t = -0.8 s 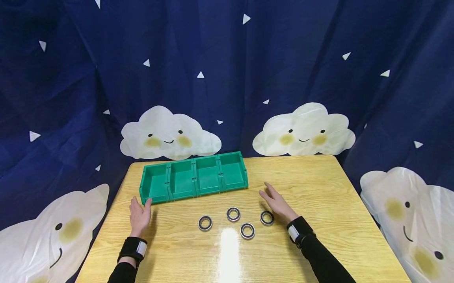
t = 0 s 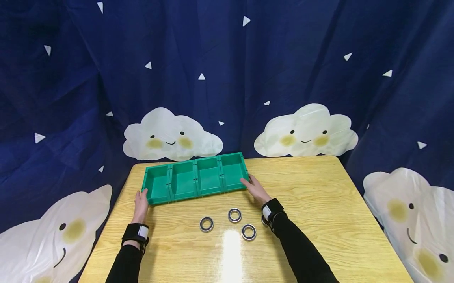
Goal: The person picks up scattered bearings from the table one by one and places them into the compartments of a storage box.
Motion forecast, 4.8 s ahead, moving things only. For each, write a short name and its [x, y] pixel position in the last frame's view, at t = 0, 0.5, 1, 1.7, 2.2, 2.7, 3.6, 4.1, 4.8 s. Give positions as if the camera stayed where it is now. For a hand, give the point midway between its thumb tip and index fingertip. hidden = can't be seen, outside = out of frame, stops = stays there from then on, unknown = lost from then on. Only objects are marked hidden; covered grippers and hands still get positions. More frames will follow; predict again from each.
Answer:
green four-compartment storage box: [196, 178] [197, 179] [202, 179] [217, 178] [226, 180] [234, 181] [240, 183] stops
left hand: [142, 190] [143, 188] [149, 188] [165, 186] [173, 185] [181, 185] [187, 186] [186, 188] [204, 210]
right hand: [248, 175] [247, 171] [253, 172] [270, 174] [282, 178] [292, 182] [299, 185] [301, 185] [296, 196]

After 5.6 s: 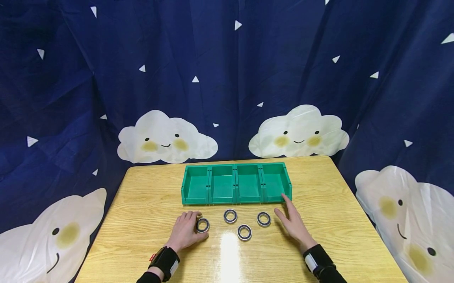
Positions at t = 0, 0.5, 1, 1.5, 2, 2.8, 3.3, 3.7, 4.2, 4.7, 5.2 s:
metal ring bearing: [203, 226] [202, 225] [202, 225] [203, 224] [201, 217] [192, 193] [191, 183] [195, 180] [197, 183] [199, 186] [201, 188]
left hand: [207, 224] [206, 226] [206, 226] [207, 224] [205, 217] [197, 193] [195, 181] [198, 177] [199, 181] [200, 187] [202, 188]

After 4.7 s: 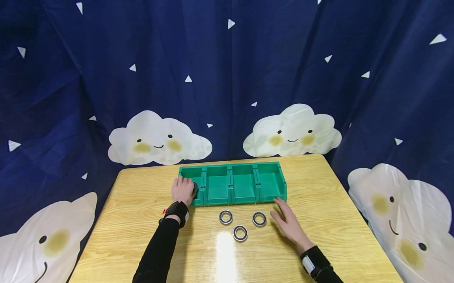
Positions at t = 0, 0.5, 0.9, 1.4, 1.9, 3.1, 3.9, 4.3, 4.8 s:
left hand: [195, 188] [196, 190] [197, 183] [198, 182] [208, 194] [227, 214] stops
right hand: [275, 205] [275, 206] [275, 206] [275, 205] [271, 207] [262, 214] unknown

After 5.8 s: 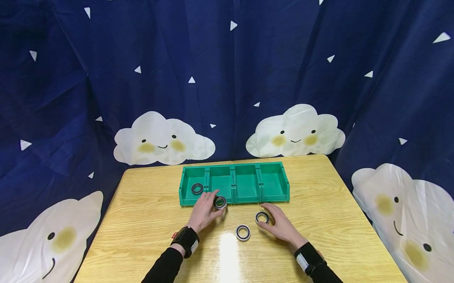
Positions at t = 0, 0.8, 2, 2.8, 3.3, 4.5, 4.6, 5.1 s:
metal ring bearing: [220, 203] [218, 193] [217, 185] [218, 185] [222, 186] [225, 188] stops
left hand: [223, 200] [221, 191] [219, 182] [221, 182] [225, 183] [227, 185] stops

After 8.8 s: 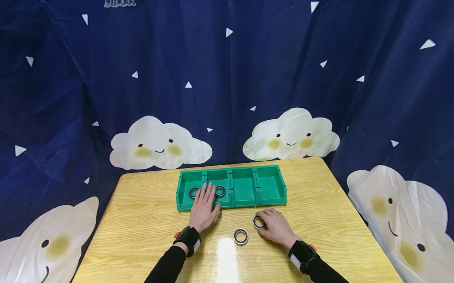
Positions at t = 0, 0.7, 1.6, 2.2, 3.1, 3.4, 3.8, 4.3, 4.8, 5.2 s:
metal ring bearing: [260, 222] [259, 223] [260, 216] [260, 217] [260, 210] [258, 207] [255, 206] [252, 203] [250, 197] [248, 191]
right hand: [258, 222] [259, 222] [259, 216] [259, 217] [259, 210] [258, 207] [254, 206] [251, 203] [249, 197] [248, 190]

